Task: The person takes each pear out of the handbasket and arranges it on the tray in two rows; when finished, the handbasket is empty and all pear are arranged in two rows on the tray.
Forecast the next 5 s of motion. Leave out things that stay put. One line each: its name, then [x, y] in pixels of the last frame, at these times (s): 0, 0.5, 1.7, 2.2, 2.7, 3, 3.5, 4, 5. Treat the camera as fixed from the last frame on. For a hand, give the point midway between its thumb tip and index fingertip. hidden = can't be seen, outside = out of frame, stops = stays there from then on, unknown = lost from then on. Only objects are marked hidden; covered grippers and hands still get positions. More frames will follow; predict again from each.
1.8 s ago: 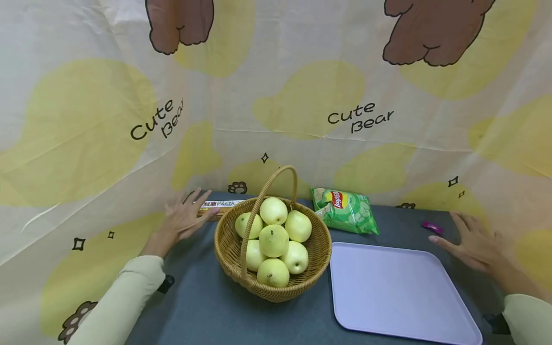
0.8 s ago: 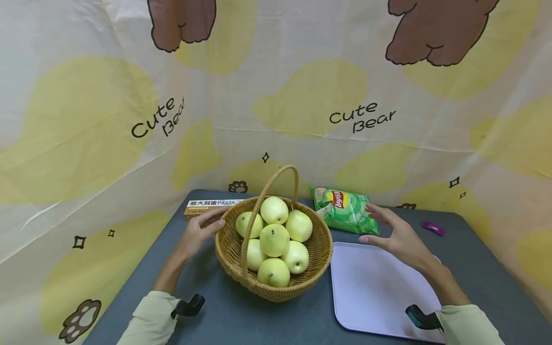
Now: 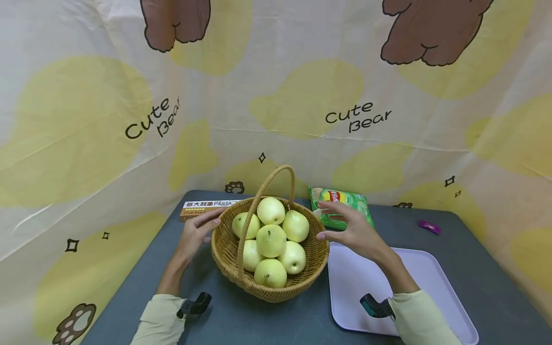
pale yellow-green pear: [271, 241] [271, 241] [271, 241] [271, 241] [270, 241] [270, 242] [281, 238] [306, 233] [347, 243]
right hand: [314, 220] [295, 218] [267, 227] [266, 237] [265, 240] [264, 241] [275, 233] [304, 228] [348, 235]

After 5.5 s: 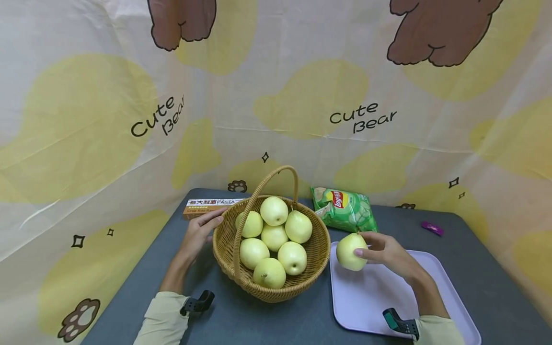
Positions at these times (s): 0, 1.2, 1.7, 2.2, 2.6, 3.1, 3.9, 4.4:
pale yellow-green pear: [352, 252] [343, 251] stops
right hand: [352, 243] [344, 244] [343, 247] [344, 247] [350, 241] [352, 234] [329, 220] [313, 206]

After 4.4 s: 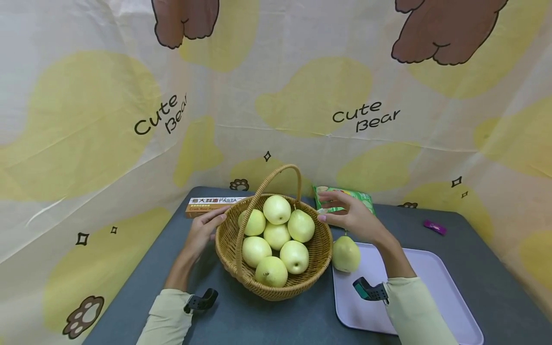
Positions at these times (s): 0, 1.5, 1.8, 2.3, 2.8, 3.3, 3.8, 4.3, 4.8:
pale yellow-green pear: [277, 209] [277, 209] [277, 209] [276, 210] [275, 211] [276, 211] [280, 206] [298, 212] [324, 220]
right hand: [316, 205] [272, 199] [269, 200] [267, 205] [269, 209] [270, 209] [275, 204] [296, 210] [322, 220]

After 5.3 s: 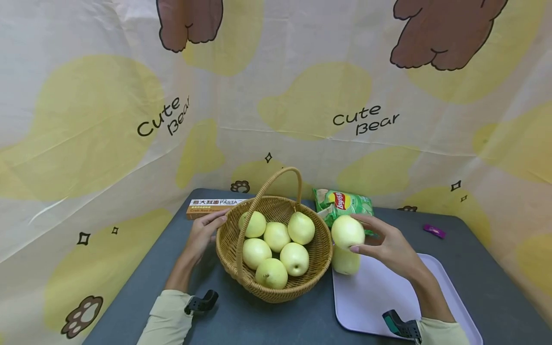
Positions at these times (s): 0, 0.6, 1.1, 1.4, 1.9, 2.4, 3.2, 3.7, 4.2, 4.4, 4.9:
pale yellow-green pear: [348, 233] [365, 241] [374, 245] [374, 250] [373, 255] stops
right hand: [347, 232] [365, 240] [374, 243] [373, 248] [371, 254] [371, 254] [373, 251] [374, 250] [377, 242] [375, 241] [356, 239]

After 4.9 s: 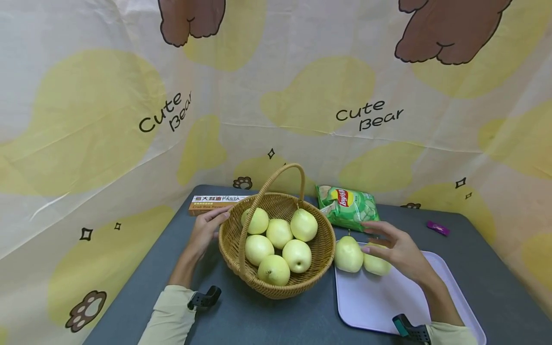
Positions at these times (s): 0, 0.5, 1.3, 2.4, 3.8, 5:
right hand: [360, 236] [342, 227] [311, 206] [270, 197] [251, 220] [249, 220]

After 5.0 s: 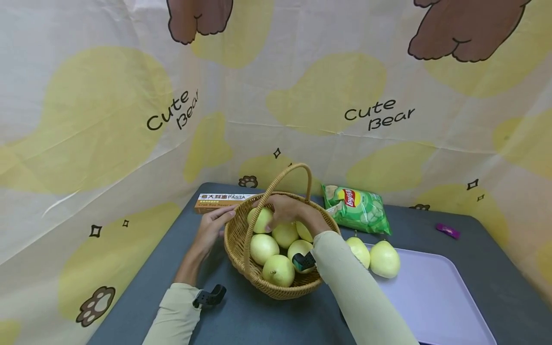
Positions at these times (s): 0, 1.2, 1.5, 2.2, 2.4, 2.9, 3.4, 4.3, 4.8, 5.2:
pale yellow-green pear: [260, 220] [285, 219] [296, 224] [333, 235] [346, 237] [377, 244] [395, 248] [419, 253] [417, 263] [416, 262]
right hand: [255, 219] [278, 216] [289, 222] [328, 229] [342, 232] [374, 237] [392, 239] [418, 243] [413, 252] [412, 252]

